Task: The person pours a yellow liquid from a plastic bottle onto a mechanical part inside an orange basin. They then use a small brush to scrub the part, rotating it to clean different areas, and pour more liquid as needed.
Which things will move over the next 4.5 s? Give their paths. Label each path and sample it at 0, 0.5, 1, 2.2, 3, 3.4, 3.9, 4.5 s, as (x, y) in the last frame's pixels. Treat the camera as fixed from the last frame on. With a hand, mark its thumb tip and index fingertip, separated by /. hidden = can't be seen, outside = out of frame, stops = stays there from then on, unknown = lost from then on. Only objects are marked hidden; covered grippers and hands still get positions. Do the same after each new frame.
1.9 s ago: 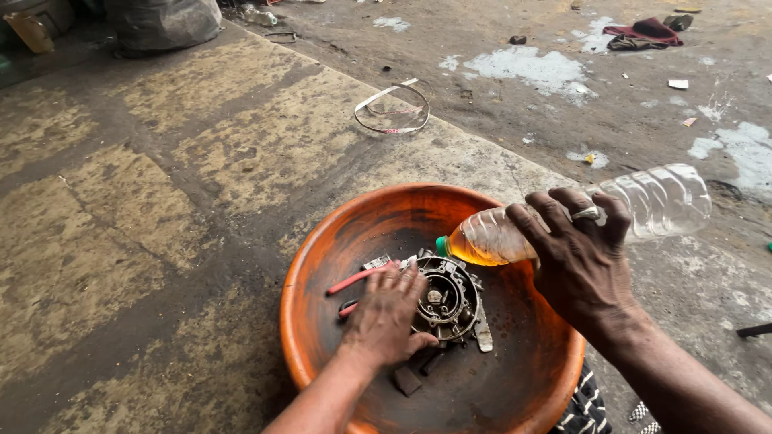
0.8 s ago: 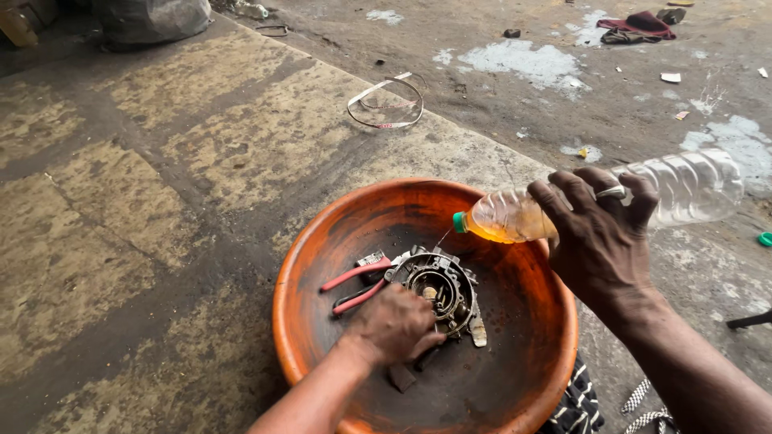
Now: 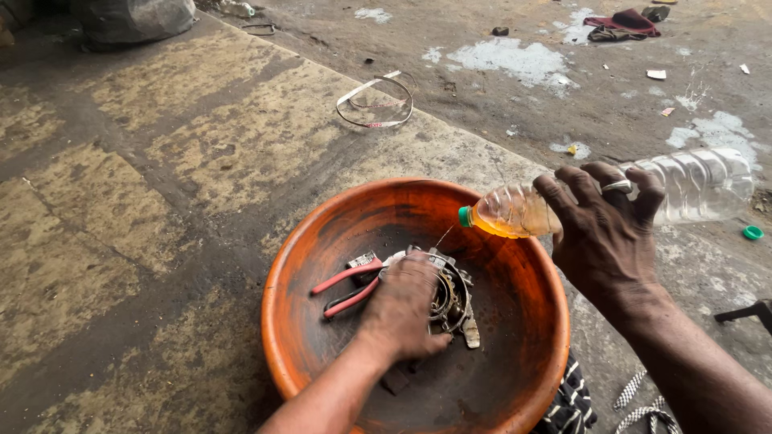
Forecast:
clear plastic bottle with green cap: (607, 198) (623, 192) (628, 199) (601, 207) (601, 208) (612, 205) stops
left hand: (445, 337)/(428, 267) (438, 338)/(442, 276) (448, 340)/(455, 303) (430, 332)/(428, 315) (447, 320)/(420, 322) (433, 331)/(433, 321) (445, 336)/(437, 314) (411, 328)/(419, 315)
right hand: (563, 227)/(538, 181) (583, 226)/(544, 185) (588, 234)/(551, 194) (550, 253)/(519, 205) (560, 247)/(523, 209) (585, 245)/(530, 204) (584, 247)/(521, 208) (587, 241)/(533, 205)

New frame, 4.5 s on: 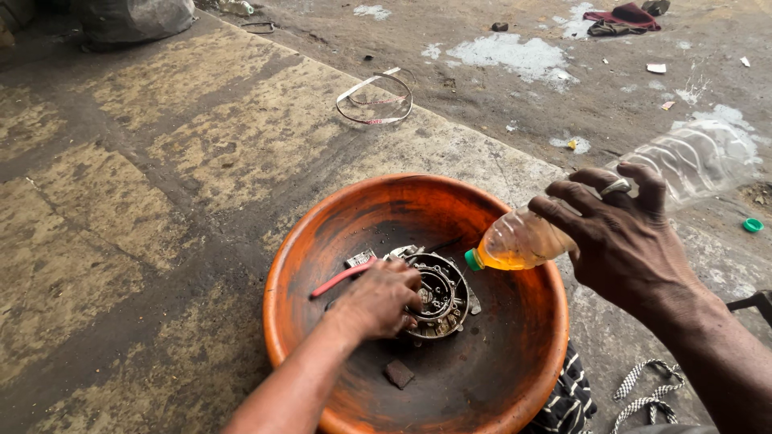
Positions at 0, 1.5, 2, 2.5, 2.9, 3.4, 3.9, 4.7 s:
clear plastic bottle with green cap: (613, 200) (609, 196) (609, 192) (598, 194) (598, 193) (594, 194) (580, 199) (561, 199)
round metal mechanical housing: (428, 297) (430, 304) (436, 296) (436, 303) (434, 300) (441, 312) (437, 312) (436, 323)
left hand: (412, 324)/(420, 312) (425, 345)/(429, 323) (442, 317)/(443, 294) (440, 332)/(443, 315) (433, 340)/(423, 282) (441, 341)/(423, 284) (415, 314)/(399, 273) (391, 303)/(402, 288)
right hand: (586, 236)/(532, 200) (584, 232)/(529, 198) (578, 229)/(531, 194) (549, 237)/(520, 196) (558, 230)/(524, 190) (557, 239)/(518, 196) (540, 238)/(508, 199) (529, 229)/(493, 202)

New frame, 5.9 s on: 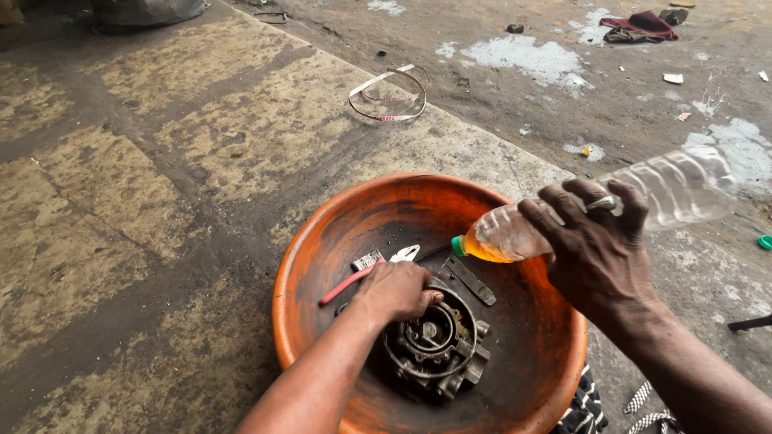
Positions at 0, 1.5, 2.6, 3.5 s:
clear plastic bottle with green cap: (597, 207) (663, 240) (672, 263) (672, 263)
round metal mechanical housing: (434, 338) (421, 348) (439, 288) (437, 327)
left hand: (438, 302)/(424, 292) (411, 337)/(406, 298) (420, 288)/(405, 241) (381, 347)/(416, 327)
right hand: (558, 234)/(524, 203) (642, 260)/(663, 225) (461, 277)/(467, 249) (473, 336)/(460, 322)

